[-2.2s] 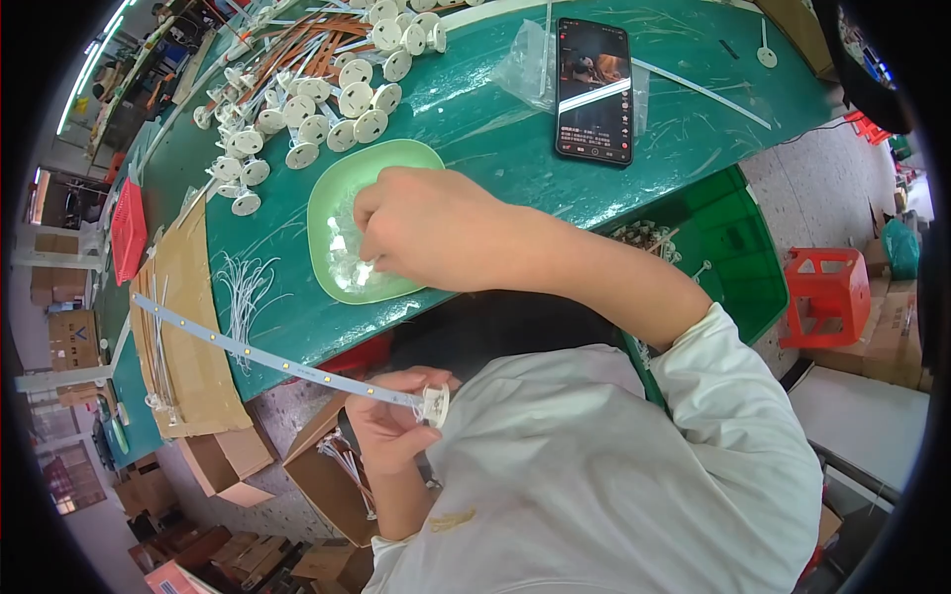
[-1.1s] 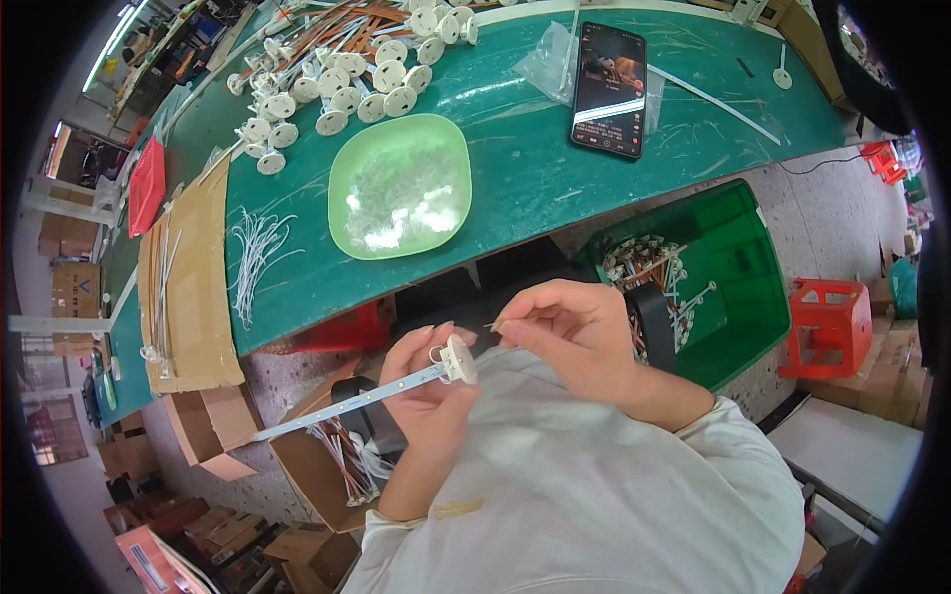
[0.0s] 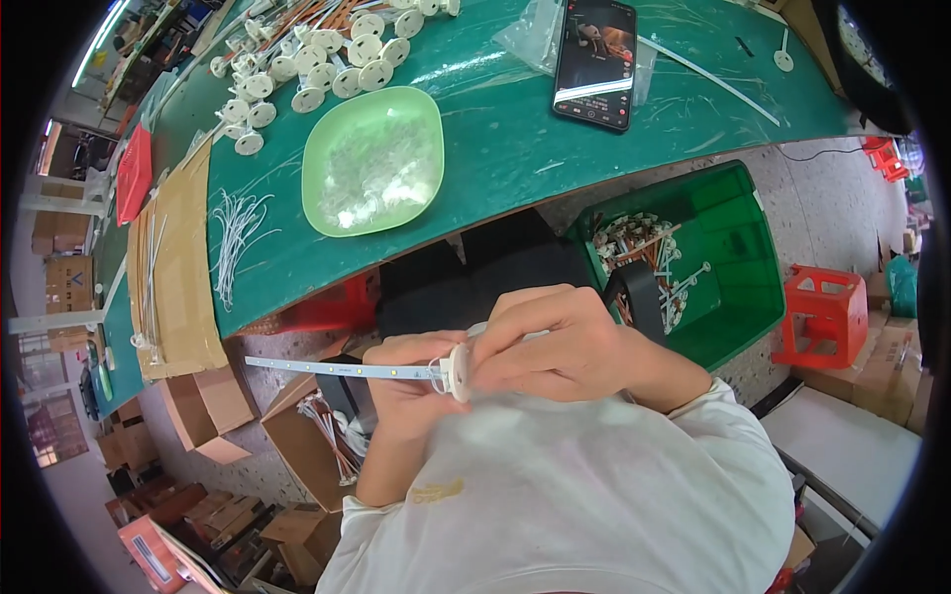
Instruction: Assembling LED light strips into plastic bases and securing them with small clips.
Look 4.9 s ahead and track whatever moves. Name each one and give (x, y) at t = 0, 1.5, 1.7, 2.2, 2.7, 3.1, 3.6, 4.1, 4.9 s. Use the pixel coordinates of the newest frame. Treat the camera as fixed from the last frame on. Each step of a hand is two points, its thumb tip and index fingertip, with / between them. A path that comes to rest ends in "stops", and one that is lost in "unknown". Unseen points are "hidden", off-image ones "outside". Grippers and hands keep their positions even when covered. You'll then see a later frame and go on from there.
LED strip with round white base: (361, 370) (343, 384) (346, 371) (355, 366) (349, 381) (252, 369) (148, 286) hidden hidden
left hand: (473, 429)/(438, 347) (464, 422)/(419, 341) (468, 387)/(430, 315) (467, 356)/(432, 301) (466, 382)/(424, 324) (385, 356)/(322, 281) (147, 318)/(138, 319) (201, 173)/(195, 155) (382, 21)/(371, 27)
right hand: (504, 378)/(487, 375) (476, 398)/(476, 388) (480, 359)/(479, 350) (478, 329)/(477, 327) (483, 356)/(477, 351) (449, 314)/(452, 286) (486, 154)/(490, 144) (496, 144)/(495, 134) (481, 153)/(488, 139)

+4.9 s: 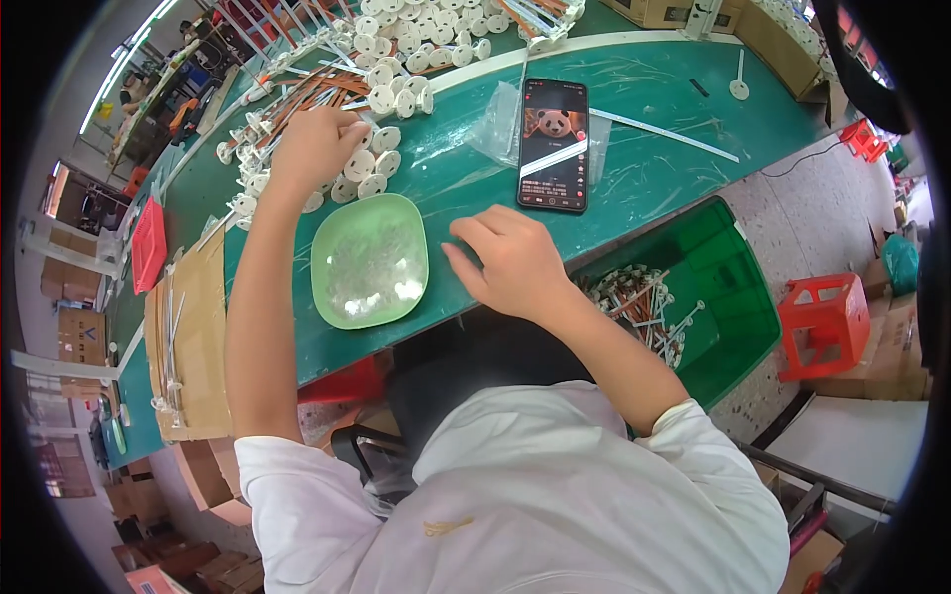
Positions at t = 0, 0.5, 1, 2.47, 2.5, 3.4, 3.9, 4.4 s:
LED strip with round white base: hidden (379, 139) (379, 143) (396, 351) (403, 350) (453, 354) (431, 364) (536, 314)
light green bowl of clear clips: (370, 261) (382, 274) (334, 284) stops
left hand: (366, 127)/(357, 130) (390, 131)/(381, 131) (381, 126)/(380, 126) (472, 465)/(451, 391) (478, 465)/(452, 393) (503, 451)/(462, 395) (495, 450)/(459, 396) (468, 408)/(434, 393)
right hand: (460, 250)/(464, 238) (457, 261)/(453, 232) (387, 231)/(389, 215) (494, 433)/(491, 439) (496, 433)/(493, 440) (492, 427)/(480, 416) (495, 425)/(482, 404) (495, 391)/(489, 348)

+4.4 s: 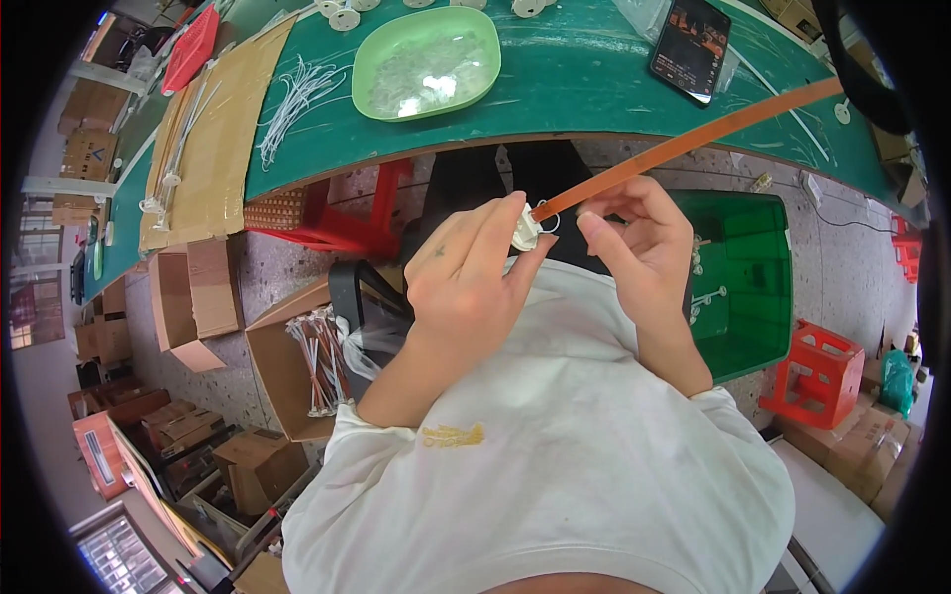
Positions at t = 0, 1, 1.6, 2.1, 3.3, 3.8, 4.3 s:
LED strip with round white base: (669, 150) (453, 125) (452, 148) (395, 134) (223, 145) (200, 208) (223, 205)
left hand: (539, 240)/(522, 195) (519, 284)/(515, 201) (522, 320)/(518, 251) (481, 305)/(474, 219) (332, 113)/(303, 99) (342, 147)/(298, 123) (371, 158)/(316, 132)
right hand: (583, 226)/(594, 174) (540, 263)/(553, 238) (555, 284)/(562, 267) (526, 250)/(520, 230) (452, 89)/(444, 85) (457, 57)/(458, 54) (457, 21)/(452, 27)

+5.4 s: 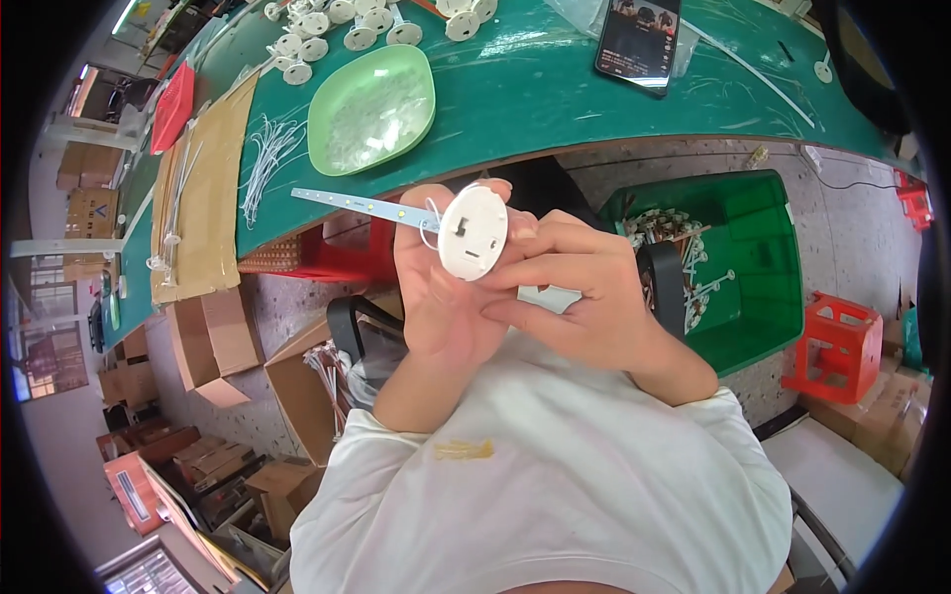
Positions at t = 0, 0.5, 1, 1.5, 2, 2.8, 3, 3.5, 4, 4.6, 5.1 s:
LED strip with round white base: (392, 212) (358, 270) (360, 258) (352, 278) (359, 278) (360, 260) (350, 263) (130, 194) (178, 199) (180, 188) (180, 188)
small clear plastic clip: hidden hidden (528, 260) (505, 271) hidden hidden hidden hidden hidden hidden hidden
left hand: (416, 278)/(437, 197) (468, 344)/(425, 251) (490, 286)/(440, 230) (494, 297)/(445, 241) (493, 313)/(447, 261) (486, 334)/(449, 261) (463, 344)/(425, 271) (183, 213)/(170, 192) (171, 251)/(160, 245) outside (354, 10)/outside
right hand: (509, 308)/(496, 281) (497, 313)/(490, 299) (561, 254)/(556, 252) (534, 266)/(527, 262) (535, 290)/(522, 277) (508, 305)/(509, 290) (483, 283)/(484, 262) (456, 113)/(458, 95) (470, 127)/(473, 106) (468, 130)/(474, 109) (471, 104)/(477, 88)

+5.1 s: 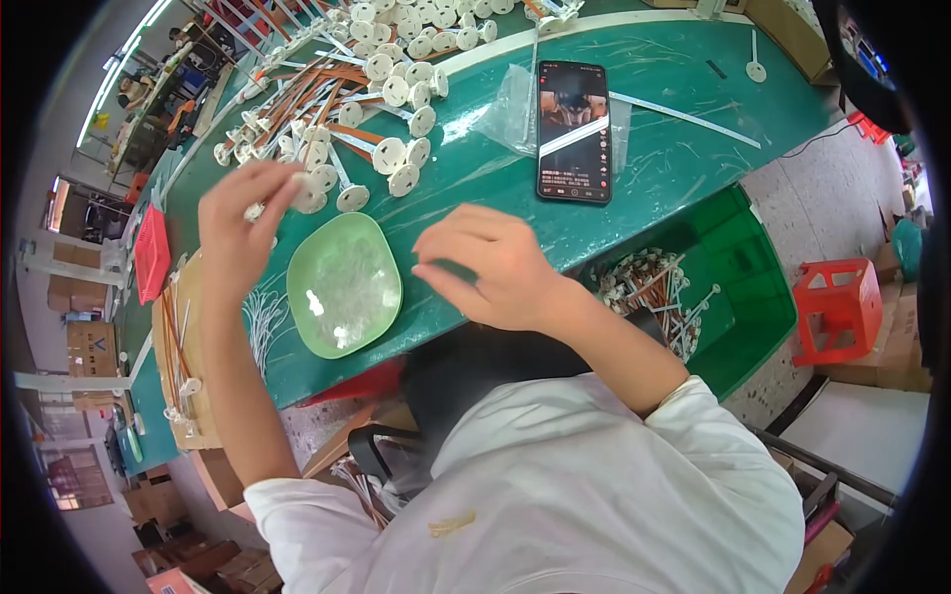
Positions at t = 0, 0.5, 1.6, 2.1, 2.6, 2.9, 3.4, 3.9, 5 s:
LED strip with round white base: (308, 166) (403, 319) (367, 339) (255, 405) (252, 392) (260, 397) (263, 445) (302, 413) (304, 407)
small clear plastic clip: hidden hidden hidden hidden hidden hidden hidden (432, 432) (453, 435)
left hand: (298, 186)/(303, 167) (448, 423)/(430, 417) (479, 450)/(477, 383) (366, 427)/(346, 392) (360, 425)/(344, 384) (370, 425)/(351, 391) (343, 454)/(325, 404) (353, 469)/(364, 401) (362, 476)/(369, 393)
right hand: (433, 273)/(434, 260) (469, 444)/(467, 433) (504, 420)/(503, 417) (355, 296)/(347, 281) (374, 315)/(369, 300) (357, 316)/(344, 298) (405, 387)/(398, 376) (451, 436)/(443, 425) (464, 430)/(464, 425)

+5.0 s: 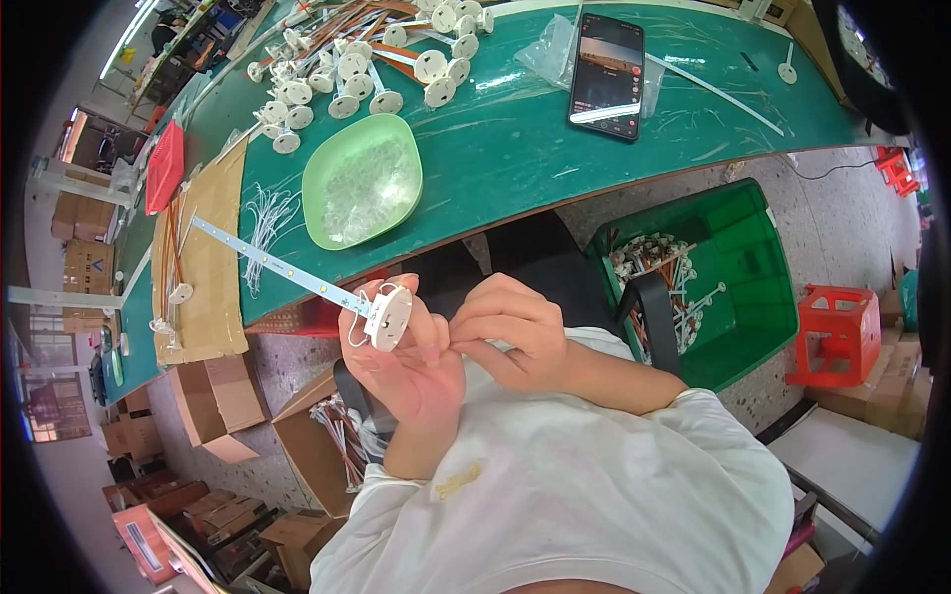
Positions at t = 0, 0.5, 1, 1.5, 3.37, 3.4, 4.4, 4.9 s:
LED strip with round white base: (297, 276) (281, 327) (357, 332) (351, 340) (356, 322) (356, 324) (180, 248) (172, 232)
small clear plastic clip: (449, 346) (466, 335) (482, 329) (471, 334) hidden hidden hidden hidden
left hand: (344, 362)/(370, 278) (354, 357)/(358, 292) (464, 352)/(430, 268) (470, 364)/(430, 279) (462, 331)/(441, 275) (463, 335)/(442, 277) (202, 281)/(186, 269) (274, 175)/(257, 161)
right hand: (461, 344)/(463, 333) (484, 329)/(488, 326) (498, 323)/(504, 320) (492, 326)/(495, 322) (486, 318)/(487, 313) (486, 319)/(488, 315) (459, 171)/(459, 164) (465, 176)/(490, 178)

